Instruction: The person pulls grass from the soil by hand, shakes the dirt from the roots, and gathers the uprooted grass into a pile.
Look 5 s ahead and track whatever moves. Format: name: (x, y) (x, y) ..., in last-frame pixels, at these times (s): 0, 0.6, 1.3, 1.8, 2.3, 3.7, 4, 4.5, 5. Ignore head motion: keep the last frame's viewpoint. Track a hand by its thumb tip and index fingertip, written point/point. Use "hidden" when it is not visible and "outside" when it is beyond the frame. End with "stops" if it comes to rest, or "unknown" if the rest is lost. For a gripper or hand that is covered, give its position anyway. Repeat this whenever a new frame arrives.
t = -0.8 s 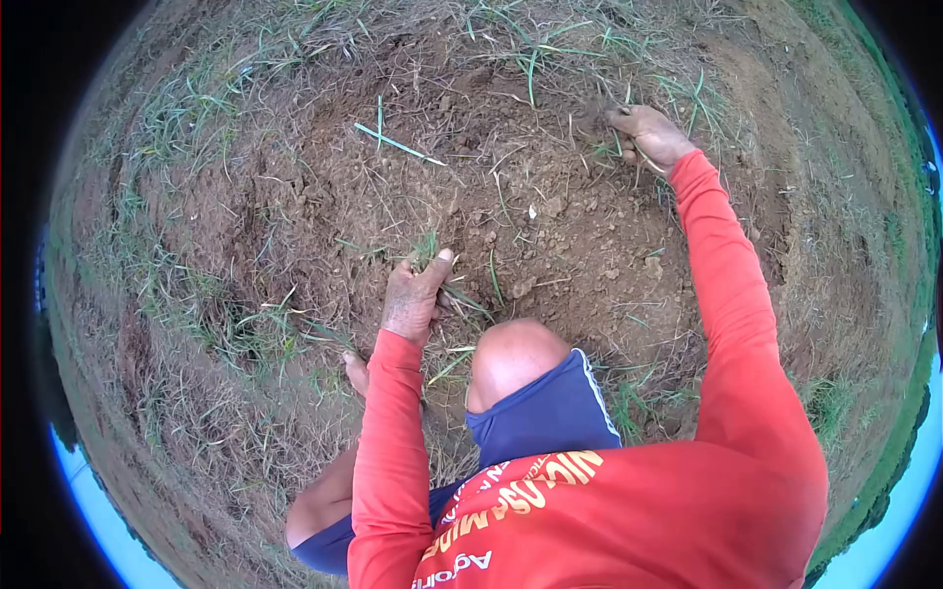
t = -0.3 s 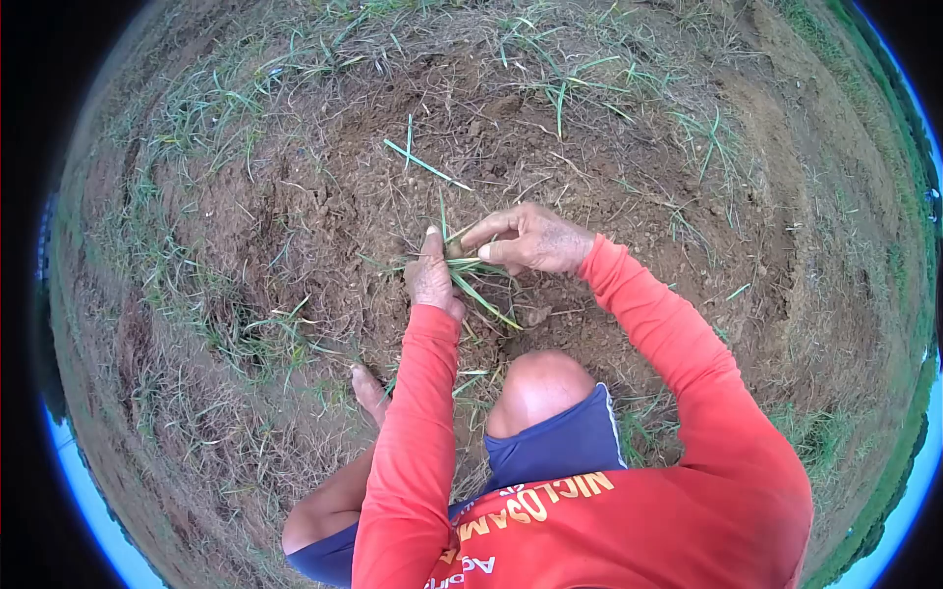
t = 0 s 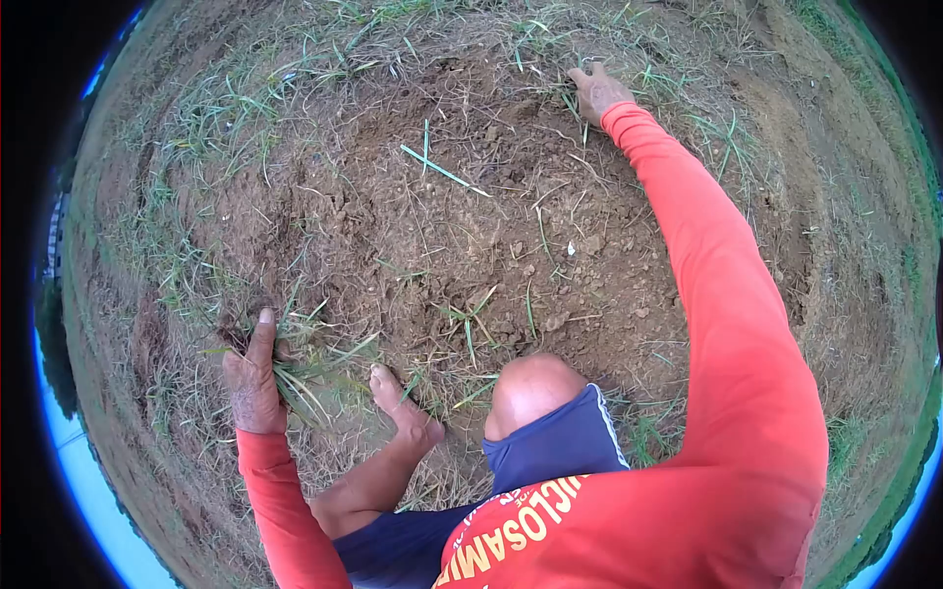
bunch of uprooted grass with roots: (265, 358) (223, 414) (222, 392) (219, 400) (218, 403) (214, 413) (219, 418) (219, 417) (223, 395)
small grass tuft with soil: (581, 97) (576, 97) (637, 91) (584, 94) (574, 97) (585, 65) (581, 84) (600, 93) (588, 96)
left hand: (271, 316)/(272, 321) (211, 381)/(222, 395) (211, 363)/(219, 367) (209, 372)/(213, 376) (212, 380)/(217, 381) (210, 389)/(209, 376) (218, 402)/(213, 383) (218, 398)/(218, 381) (226, 373)/(229, 365)
right hand: (583, 90)/(578, 77) (586, 90)/(587, 84) (631, 83)/(636, 80) (579, 99)/(597, 85) (565, 93)/(578, 84) (572, 39)/(571, 45) (592, 96)/(583, 71) (598, 69)/(611, 67) (579, 89)/(599, 83)

